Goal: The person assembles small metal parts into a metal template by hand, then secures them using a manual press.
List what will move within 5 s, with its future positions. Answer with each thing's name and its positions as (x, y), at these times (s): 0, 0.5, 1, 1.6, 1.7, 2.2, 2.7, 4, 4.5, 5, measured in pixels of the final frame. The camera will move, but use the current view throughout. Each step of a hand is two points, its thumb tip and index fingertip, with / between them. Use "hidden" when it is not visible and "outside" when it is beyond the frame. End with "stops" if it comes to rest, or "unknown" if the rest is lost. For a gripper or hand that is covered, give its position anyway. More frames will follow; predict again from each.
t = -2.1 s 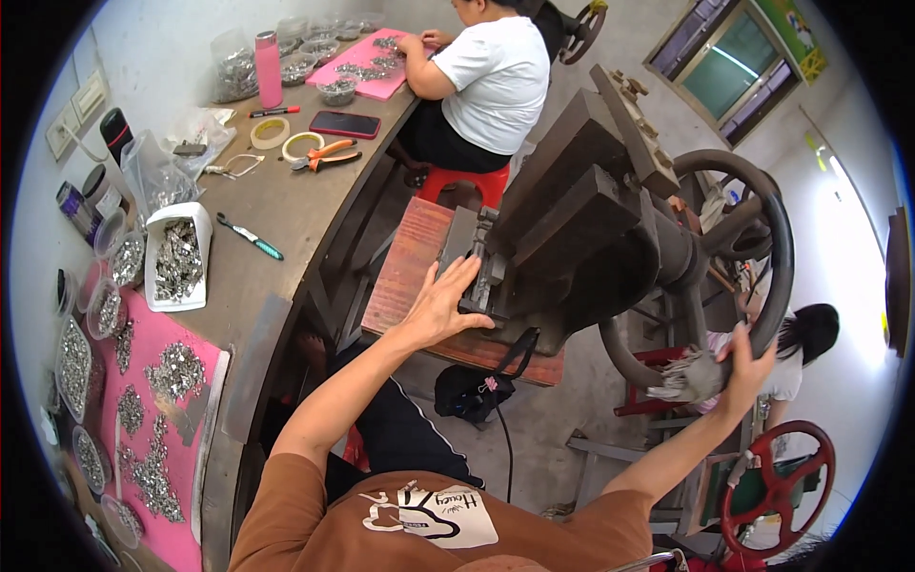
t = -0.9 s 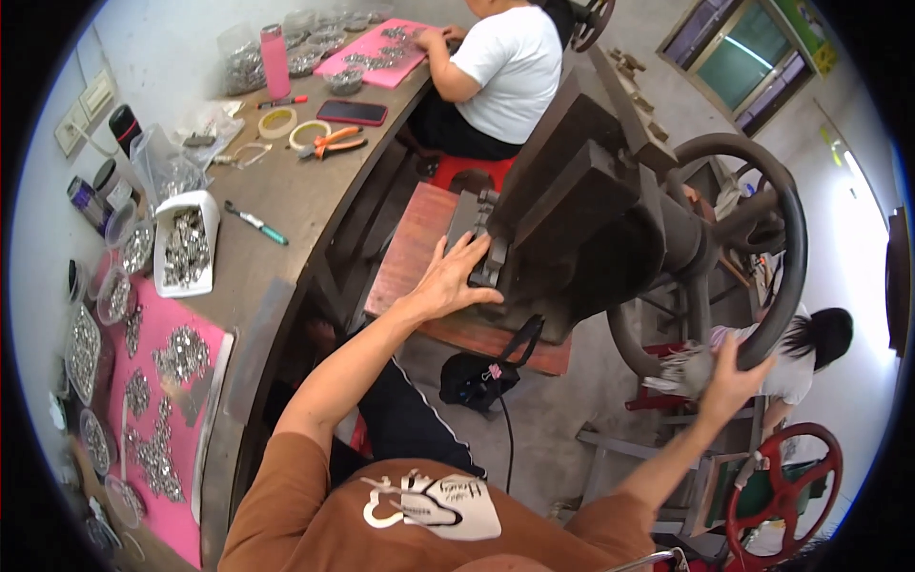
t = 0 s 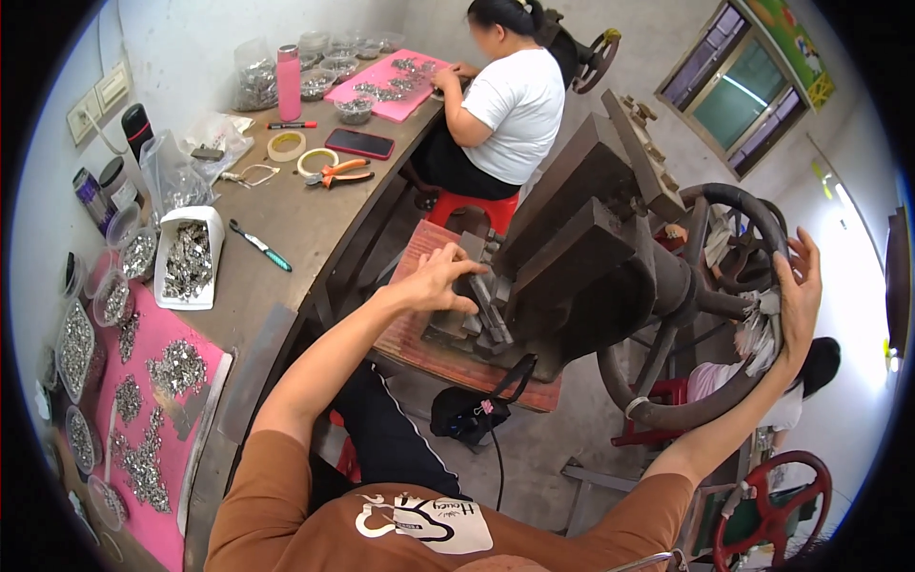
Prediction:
long hinged metal template: (486, 305) (414, 334) (238, 453) (209, 456) (209, 455) (207, 472) (200, 475) stops
left hand: (469, 303)/(483, 267) (402, 344)/(397, 325) (247, 468)/(225, 459) (216, 466)/(201, 457) (216, 465)/(200, 455) (210, 536)/(209, 522) (218, 476)/(183, 471) (211, 406)/(193, 378) (204, 402)/(199, 398) (204, 396)/(200, 394)
right hand: (778, 253)/(796, 226) (453, 368)/(466, 314) (263, 424)/(238, 416) (235, 443)/(207, 419) (232, 444)/(206, 418) (230, 440)/(209, 417) (216, 427)/(202, 424) (219, 377)/(213, 377) stops

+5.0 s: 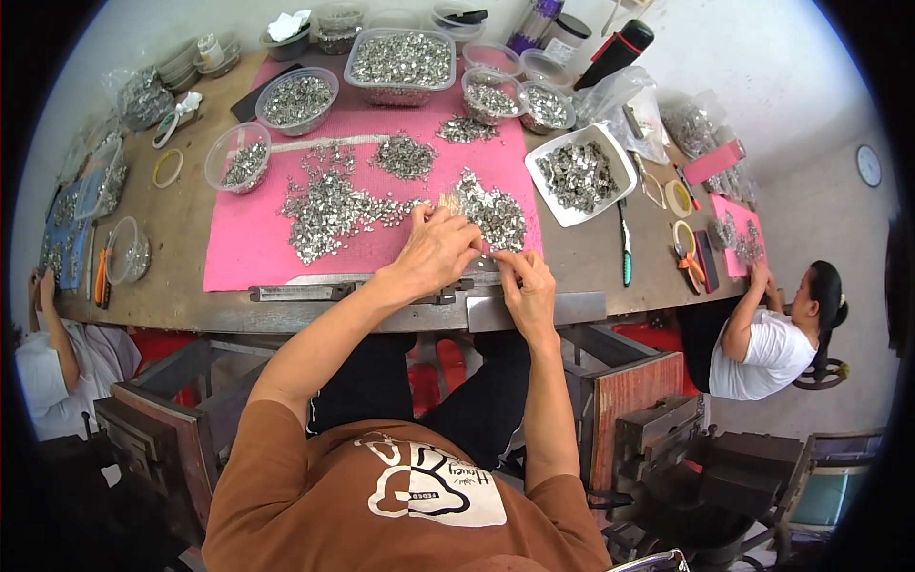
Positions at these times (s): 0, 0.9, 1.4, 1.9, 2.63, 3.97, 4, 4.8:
left hand: (473, 255)/(473, 248) (440, 258)/(439, 253) (421, 287)/(423, 280) (404, 281)/(416, 269) (433, 287)/(424, 263) (420, 283)/(416, 264) (418, 282)/(415, 264) (407, 279)/(412, 264)
right hand: (503, 263)/(499, 252) (497, 267)/(502, 263) (486, 270)/(490, 270) (432, 284)/(435, 281) (493, 258)/(495, 253) (512, 191)/(512, 189) (511, 188)/(511, 187) (485, 184)/(489, 185)

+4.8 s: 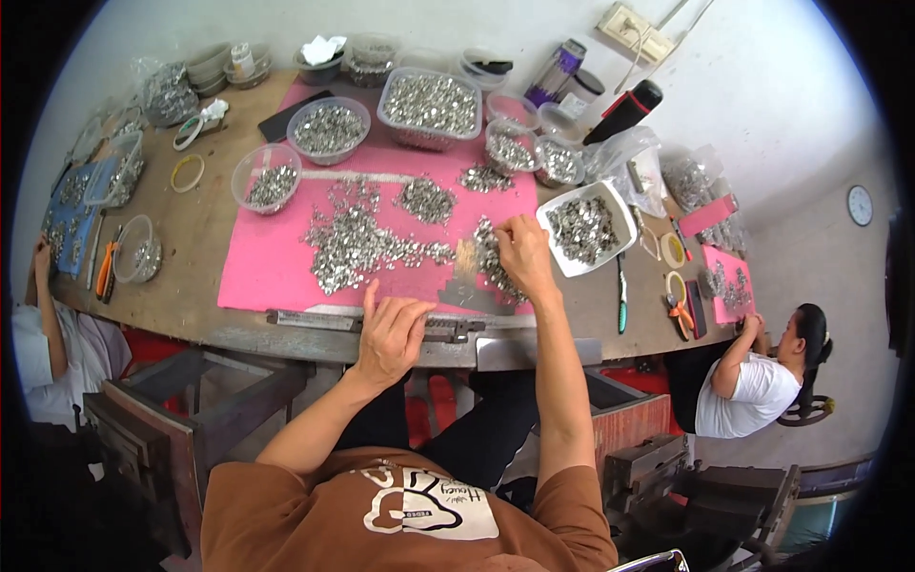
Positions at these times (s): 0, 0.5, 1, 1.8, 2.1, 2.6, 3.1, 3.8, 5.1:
left hand: (422, 316)/(429, 303) (422, 314)/(433, 297) (391, 303)/(363, 262) (353, 279)/(351, 275) (359, 286)/(358, 280) (361, 286)/(358, 281) (359, 287)/(357, 281) (389, 323)/(388, 318) (366, 287)/(364, 285)
right hand: (499, 231)/(503, 232) (460, 329)/(463, 323) (463, 322)/(463, 316) (411, 287)/(417, 283) (394, 276)/(403, 274) (398, 277)/(401, 276) (400, 278)/(402, 274) (405, 322)/(407, 318) (399, 268)/(404, 265)

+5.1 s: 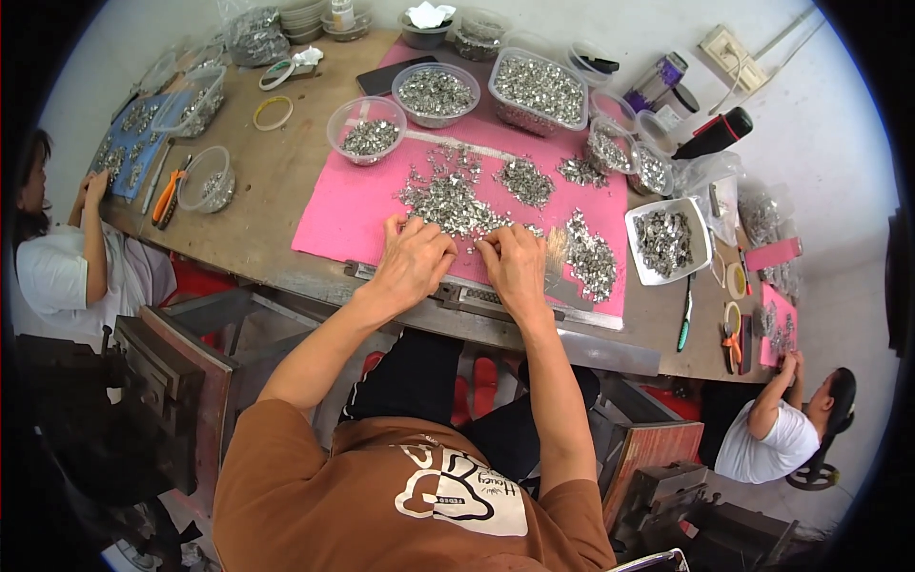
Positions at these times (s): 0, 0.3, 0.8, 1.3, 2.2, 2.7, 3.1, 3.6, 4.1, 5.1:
left hand: (449, 257)/(448, 254) (458, 271)/(459, 267) (476, 297)/(477, 293) (452, 265)/(453, 261) (456, 261)/(459, 258) (485, 300)/(486, 293) (480, 302)/(484, 294) (470, 296)/(476, 288) stops
right hand: (484, 244)/(490, 241) (496, 250)/(500, 250) (502, 290)/(506, 288) (491, 301)/(495, 296) (499, 268)/(504, 266) (502, 304)/(507, 300) (494, 252)/(493, 246) (492, 249)/(491, 244) (487, 244)/(488, 239) (491, 254)/(493, 249)

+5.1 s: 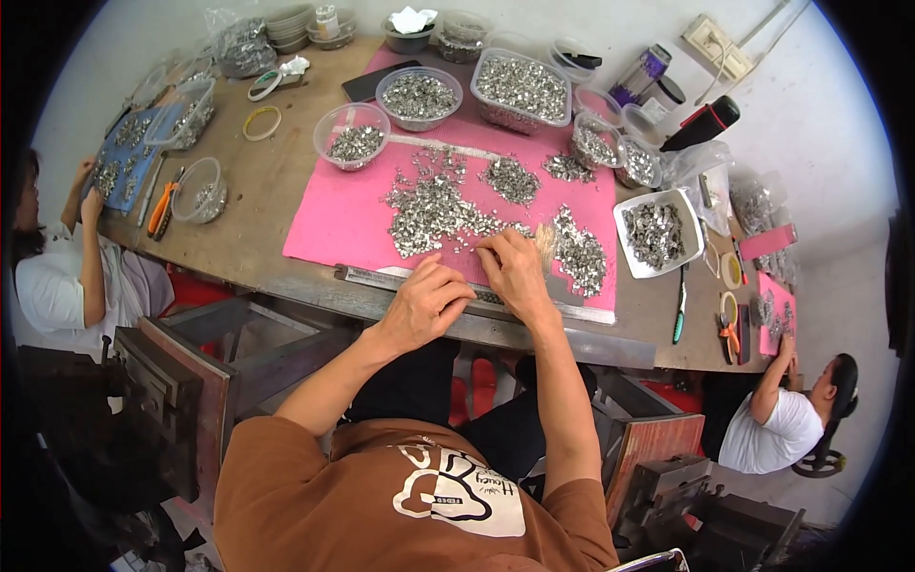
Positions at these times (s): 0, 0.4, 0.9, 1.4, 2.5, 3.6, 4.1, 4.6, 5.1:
left hand: (463, 300)/(467, 294) (475, 302)/(474, 291) (455, 269)/(463, 258) (454, 252)/(451, 247) (452, 252)/(452, 248) (491, 249)/(506, 220) (479, 292)/(492, 259) (461, 258)/(464, 253) (464, 253)/(471, 252)
right hand: (481, 252)/(482, 247) (485, 257)/(489, 254) (500, 303)/(504, 299) (486, 264)/(484, 257) (475, 254)/(474, 248) (526, 282)/(527, 265) (508, 287)/(503, 263) (515, 272)/(513, 262) (493, 266)/(493, 256)

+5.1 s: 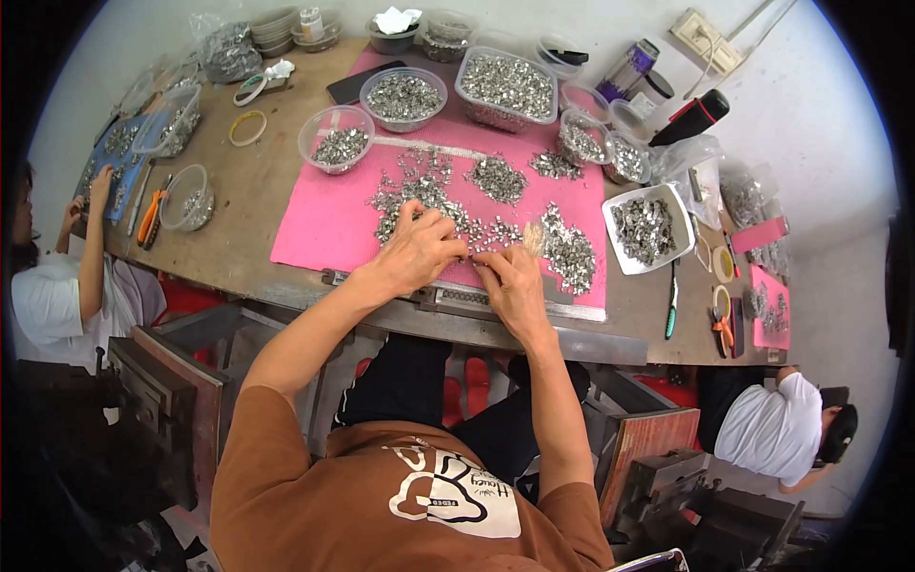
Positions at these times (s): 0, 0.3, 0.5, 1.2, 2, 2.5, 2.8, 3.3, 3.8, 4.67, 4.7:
left hand: (452, 255)/(459, 254) (454, 255)/(456, 251) (450, 259)/(451, 255) (456, 261)/(456, 255) (445, 297)/(446, 287) (463, 287)/(455, 273) (462, 254)/(463, 247) (464, 256)/(462, 250) (460, 273)/(458, 265) (473, 297)/(473, 289) (473, 297)/(473, 289)
right hand: (481, 267)/(481, 257) (479, 267)/(483, 263) (497, 270)/(502, 267) (490, 265)/(494, 262) (468, 300)/(468, 290) (509, 266)/(508, 258) (494, 253)/(495, 245) (493, 252)/(498, 249) (489, 284)/(494, 278) (512, 285)/(515, 277) (516, 280)/(519, 272)

